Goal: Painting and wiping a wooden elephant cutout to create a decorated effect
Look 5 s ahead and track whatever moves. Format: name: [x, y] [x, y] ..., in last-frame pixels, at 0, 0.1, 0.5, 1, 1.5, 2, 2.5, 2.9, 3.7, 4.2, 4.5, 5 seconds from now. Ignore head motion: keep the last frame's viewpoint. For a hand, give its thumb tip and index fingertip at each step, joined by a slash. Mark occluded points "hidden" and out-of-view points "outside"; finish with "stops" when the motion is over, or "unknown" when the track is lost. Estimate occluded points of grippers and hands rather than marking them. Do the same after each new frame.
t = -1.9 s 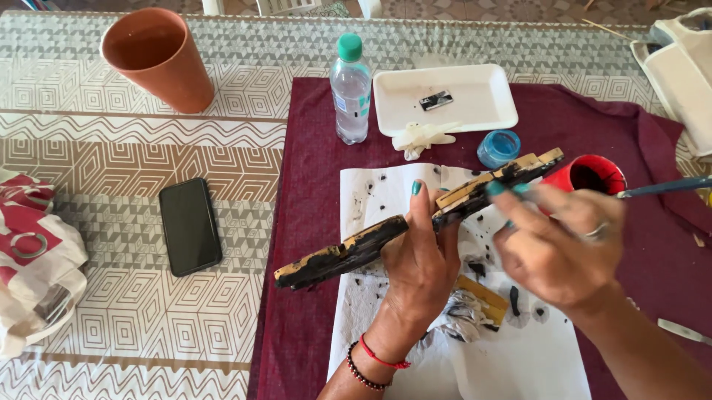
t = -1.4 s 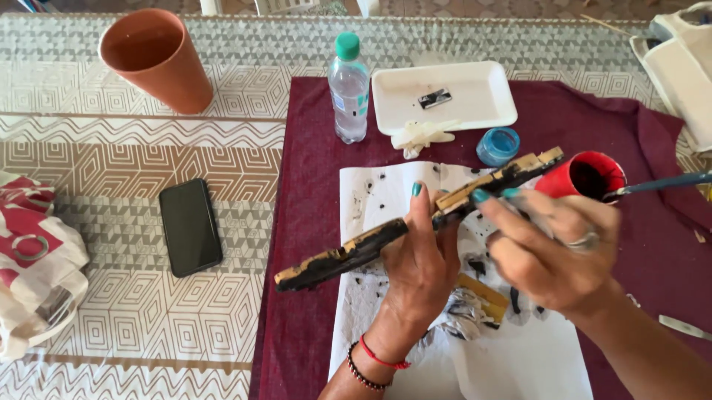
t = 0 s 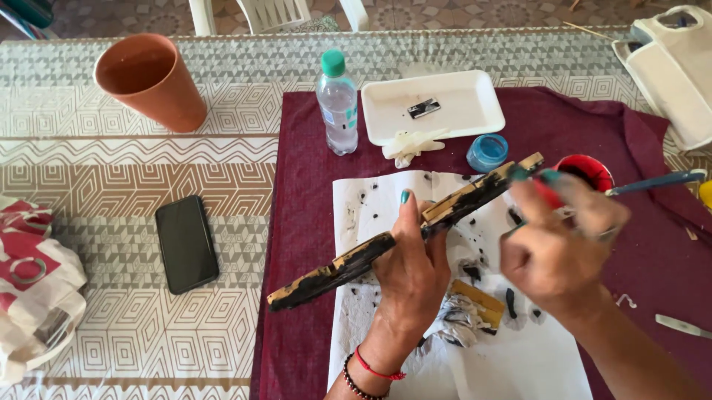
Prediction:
right hand: [526, 220]/[522, 238] [507, 217]/[507, 239] [555, 228]/[539, 254] [554, 216]/[544, 234] [565, 212]/[575, 226] [559, 170]/[548, 151] [539, 221]/[538, 223] [524, 219]/[510, 187] [492, 240]/[485, 259] [511, 244]/[486, 240] [509, 243]/[484, 237] [502, 246]/[479, 212]

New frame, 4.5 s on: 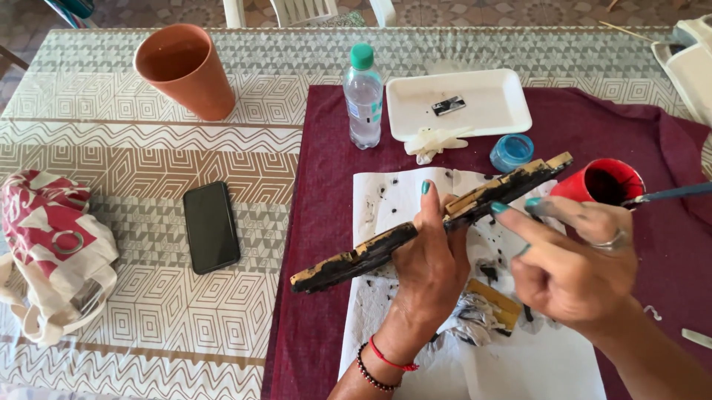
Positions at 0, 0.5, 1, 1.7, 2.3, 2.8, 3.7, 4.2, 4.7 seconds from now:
black-painted wooden elephant cutout: [432, 222] [432, 223] [424, 221] [436, 223] [488, 190] [546, 147] [535, 186] [574, 180] [604, 164]
left hand: [458, 219]/[429, 189] [458, 221]/[429, 190] [455, 223]/[420, 187] [456, 214]/[433, 174] [469, 187]/[445, 163] [414, 190]/[357, 160] [419, 206]/[349, 199] [545, 184]/[554, 181] [567, 142]/[590, 137]
right hand: [531, 240]/[506, 233] [523, 244]/[501, 207] [551, 215]/[549, 225] [535, 213]/[584, 174] [511, 224]/[544, 180] [612, 208]/outside [614, 225]/outside [644, 226]/outside [594, 235]/[619, 242]

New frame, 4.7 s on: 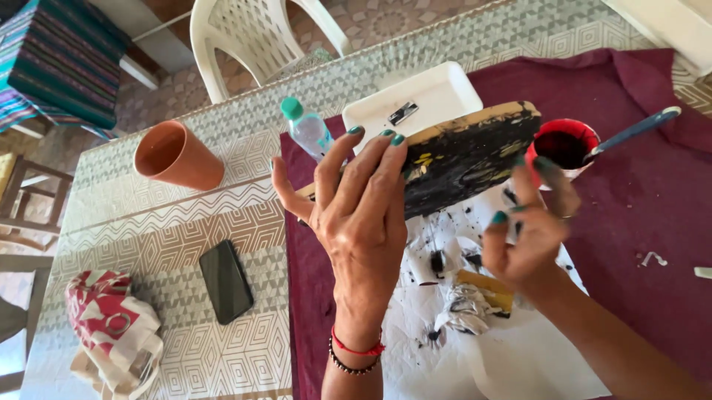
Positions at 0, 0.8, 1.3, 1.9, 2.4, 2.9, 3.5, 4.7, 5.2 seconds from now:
black-painted wooden elephant cutout: [428, 169] [418, 166] [420, 165] [416, 165] [412, 167] [410, 165] stops
left hand: [393, 161]/[409, 151] [386, 160]/[400, 147] [386, 160]/[401, 151] [389, 158]/[401, 146] [382, 159]/[398, 149] [381, 156]/[399, 146] [380, 150]/[395, 138] stops
right hand: [507, 212]/[518, 215] [463, 196]/[466, 202] [455, 197]/[465, 194] [453, 207]/[478, 199] [442, 203]/[462, 208] [437, 217]/[443, 208] [438, 214]/[449, 207] [432, 220]/[433, 213] [435, 238]/[432, 235]

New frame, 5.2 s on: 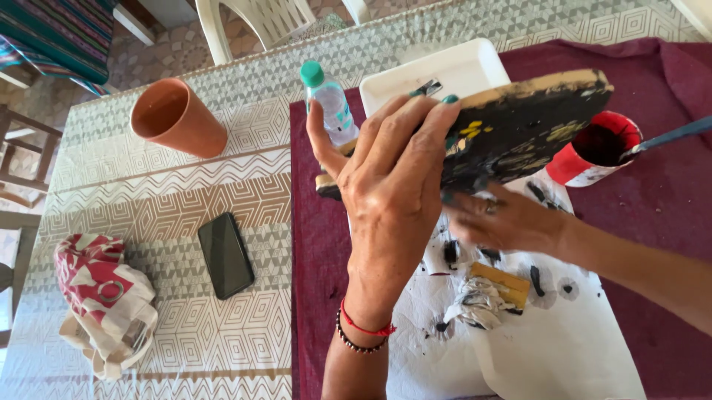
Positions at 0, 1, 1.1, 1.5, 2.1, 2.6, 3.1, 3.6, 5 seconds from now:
black-painted wooden elephant cutout: [469, 140] [476, 154] [477, 152] [477, 155] [466, 160] [479, 157] [486, 157] [490, 162] [488, 143]
left hand: [436, 128]/[459, 112] [446, 139]/[466, 124] [447, 139]/[467, 125] [448, 140]/[469, 130] [449, 144]/[466, 133] [449, 141]/[472, 129] [451, 144]/[469, 134] [456, 149]/[473, 143] [454, 127]/[468, 122]
right hand: [458, 225]/[456, 223] [537, 188]/[562, 210] [564, 198]/[579, 211] [548, 186]/[566, 191] [519, 192]/[530, 201] [629, 137]/[636, 160] [578, 176]/[584, 186] [611, 167]/[617, 175] [501, 196]/[522, 179]

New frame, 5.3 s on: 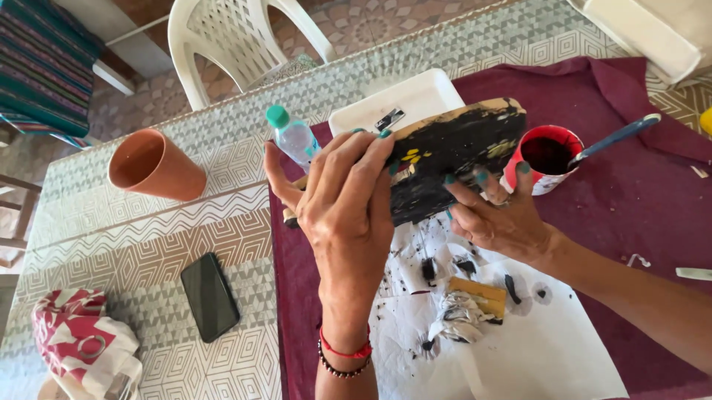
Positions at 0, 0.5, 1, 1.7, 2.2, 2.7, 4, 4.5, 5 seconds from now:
right hand: [450, 216]/[459, 208] [471, 236]/[487, 226] [472, 207]/[483, 210] [485, 226]/[497, 221] [497, 206]/[511, 195] [492, 214]/[513, 211] [526, 217]/[543, 233] [551, 146]/[590, 149] [523, 164]/[542, 171]

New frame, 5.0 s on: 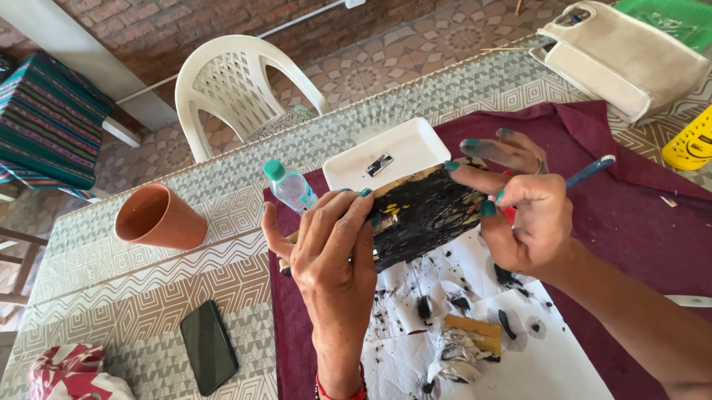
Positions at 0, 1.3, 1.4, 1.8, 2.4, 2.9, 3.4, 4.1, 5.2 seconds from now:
black-painted wooden elephant cutout: [392, 222] [404, 220] [404, 220] [414, 221] [411, 221] [411, 219] [410, 219] [414, 218] [422, 217]
right hand: [485, 211]/[505, 216] [517, 191]/[537, 189] [506, 201]/[523, 201] [514, 205]/[517, 222] [492, 231]/[517, 223] [514, 205]/[545, 179] [483, 209]/[501, 221] [493, 228]/[503, 230] [524, 239]/[532, 228]

